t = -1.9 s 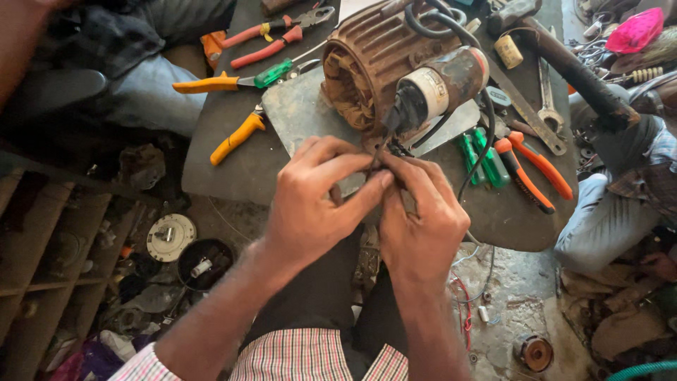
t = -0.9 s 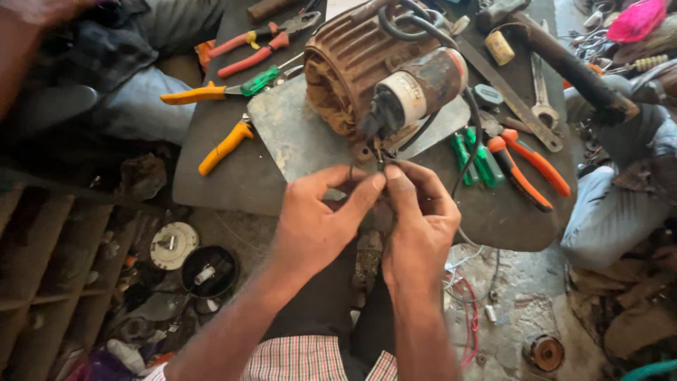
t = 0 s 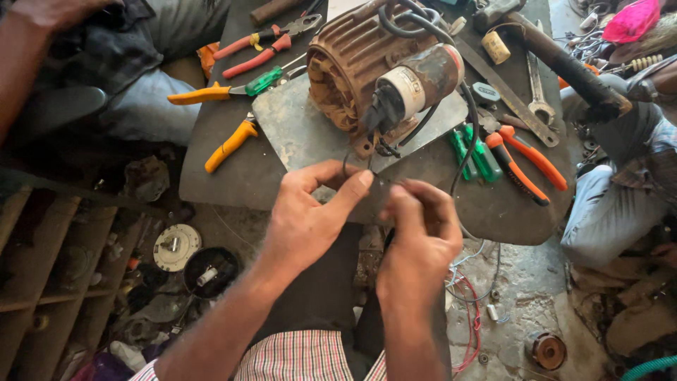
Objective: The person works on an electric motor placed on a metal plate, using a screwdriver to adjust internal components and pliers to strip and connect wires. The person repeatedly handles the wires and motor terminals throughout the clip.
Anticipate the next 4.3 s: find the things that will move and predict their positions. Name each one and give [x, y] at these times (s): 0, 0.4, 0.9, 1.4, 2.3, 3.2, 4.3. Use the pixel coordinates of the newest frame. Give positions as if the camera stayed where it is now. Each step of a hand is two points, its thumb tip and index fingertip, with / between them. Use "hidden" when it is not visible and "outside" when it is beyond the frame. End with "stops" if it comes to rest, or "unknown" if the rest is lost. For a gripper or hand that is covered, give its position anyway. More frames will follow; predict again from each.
orange and black combination pliers: [510, 150] [510, 150] [510, 150] [510, 150] [510, 150] [510, 150] [564, 165]
black power cord: [468, 156] [470, 152] [465, 150] [466, 150] [470, 153] [466, 174] [479, 160]
thin grey capacitor lead wire: [371, 159] [376, 153] [377, 141] [381, 155] hidden hidden hidden
thin black capacitor lead wire: [346, 161] [355, 155] [356, 149] [350, 153] hidden hidden hidden
left hand: [368, 176]/[367, 177] [366, 178]/[361, 171] [372, 174]/[375, 152] [372, 172]/[368, 166] [358, 164]/[355, 160] [360, 180]/[354, 166] [369, 164]/[378, 149]
right hand: [404, 186]/[416, 176] [371, 176]/[386, 151] [371, 168]/[388, 148] [396, 178]/[399, 172] [429, 217]/[424, 209] [455, 259]/[453, 242] [564, 198]/[583, 196]

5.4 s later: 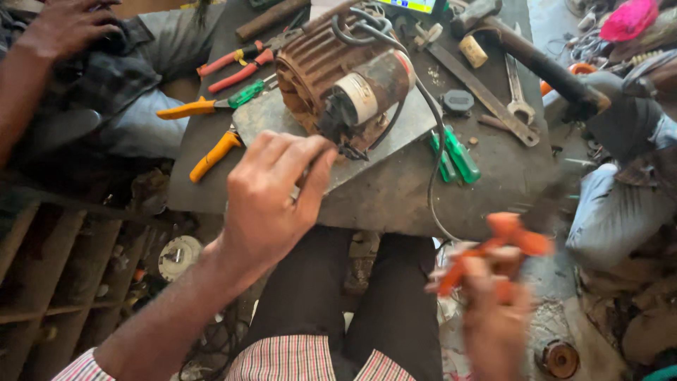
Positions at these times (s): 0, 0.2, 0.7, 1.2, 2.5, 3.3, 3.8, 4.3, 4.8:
orange and black combination pliers: [506, 241] [393, 241] [338, 229] [391, 231] [372, 230] [372, 228] [375, 229] [359, 245] [361, 236]
right hand: [477, 265]/[471, 249] [380, 269]/[367, 255] [331, 271]/[318, 255] [387, 274]/[395, 246] [373, 281]/[367, 253] [368, 273]/[380, 235] [373, 274]/[384, 233] [368, 301]/[345, 263] [366, 290]/[363, 269]

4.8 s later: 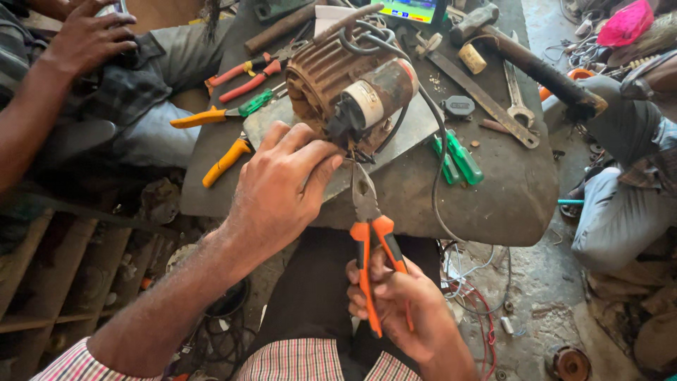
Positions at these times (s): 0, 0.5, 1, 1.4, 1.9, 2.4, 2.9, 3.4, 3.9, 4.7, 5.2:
orange and black combination pliers: [372, 235] [379, 250] [382, 248] [366, 246] [381, 234] [372, 250] [369, 249] [382, 261] [389, 266] [372, 233] [374, 222]
left hand: [336, 162]/[335, 155] [334, 172]/[334, 158] [335, 175]/[335, 161] [329, 165]/[332, 157] [330, 168]/[331, 159] [328, 171]/[331, 160] [325, 175]/[327, 164] [308, 191]/[308, 175] [322, 176]/[315, 159] [309, 162]/[303, 147] [313, 161]/[308, 154]
right hand: [377, 289]/[373, 268] [375, 298]/[363, 264] [378, 300]/[367, 264] [387, 296]/[360, 266] [386, 282]/[389, 250] [375, 300]/[361, 269] [396, 302]/[365, 277] [390, 310]/[373, 279] [396, 317]/[378, 287] [373, 281]/[362, 241] [371, 269]/[361, 246]

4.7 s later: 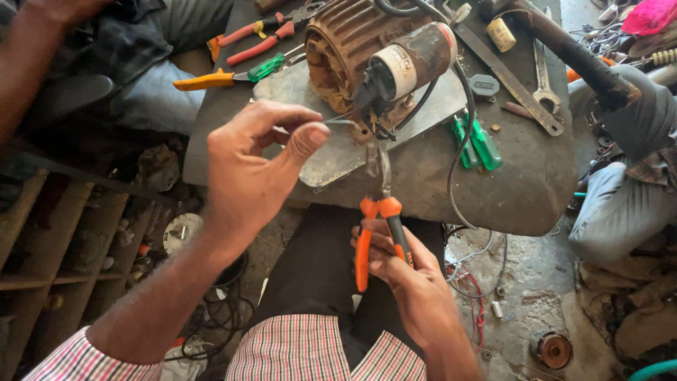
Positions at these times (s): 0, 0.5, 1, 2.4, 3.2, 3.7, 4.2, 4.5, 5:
orange and black combination pliers: [381, 214] [383, 202] [441, 187] [367, 240] [416, 222] [433, 198] [441, 187] [463, 160] [413, 228]
thin grey capacitor lead wire: [338, 123] [340, 116] [320, 91] [322, 93] [339, 127] [324, 141] stops
left hand: [325, 132]/[318, 115] [329, 131]/[322, 124] [315, 104]/[308, 118] [320, 114]/[310, 115] [336, 132]/[341, 125] [356, 146]/[354, 140] [350, 147]/[344, 142] [335, 147]/[328, 133] [338, 138]/[336, 133]
right hand: [380, 264]/[369, 222] [377, 251]/[368, 227] [466, 233]/[451, 219] [357, 297]/[359, 283] [400, 264]/[412, 231] [427, 253]/[436, 201] [458, 221]/[450, 189] [470, 194]/[472, 163] [425, 278]/[412, 239]

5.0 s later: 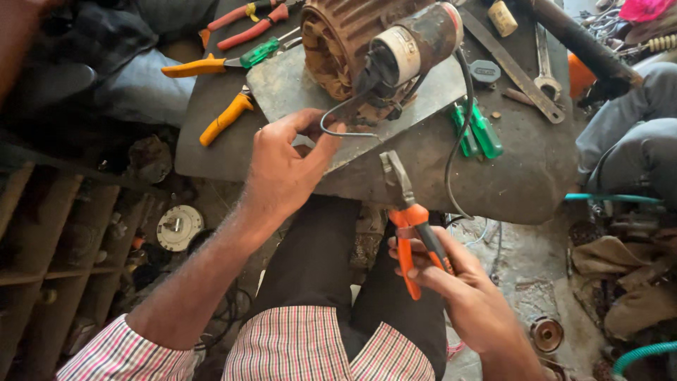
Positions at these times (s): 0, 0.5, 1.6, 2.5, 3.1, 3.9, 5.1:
orange and black combination pliers: [410, 221] [400, 200] [384, 205] [373, 181] [369, 183] [369, 220] [371, 209]
left hand: [339, 130]/[337, 125] [342, 146]/[340, 133] [346, 126]/[342, 123] [341, 138]/[335, 127] [363, 118]/[346, 102] [348, 109]/[335, 99] [337, 129]/[336, 123]
right hand: [423, 271]/[409, 233] [404, 254]/[392, 223] [380, 250]/[380, 237] [361, 219]/[359, 218] [356, 210]/[365, 219] [354, 244]/[345, 234] [352, 243]/[350, 223]

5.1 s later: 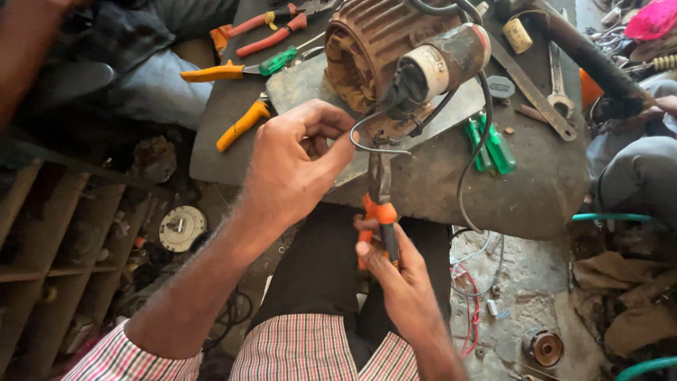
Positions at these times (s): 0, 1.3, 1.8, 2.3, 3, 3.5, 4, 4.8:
orange and black combination pliers: [381, 215] [390, 184] [394, 187] [399, 181] [395, 184] [389, 189] stops
thin black capacitor lead wire: [369, 119] hidden hidden hidden hidden hidden hidden [359, 107]
left hand: [354, 136]/[352, 129] [362, 110]/[353, 100] [362, 111]/[363, 106] [359, 118]/[376, 136] [365, 43]/[340, 121] [377, 37]/[345, 112] [357, 137]/[359, 124] [359, 120]/[341, 128]
right hand: [362, 248]/[359, 228] [368, 206]/[368, 186] [375, 208]/[377, 214] [385, 201]/[387, 210] [381, 209]/[387, 226] [376, 216]/[376, 222] [387, 217]/[372, 204] [371, 219]/[369, 231]

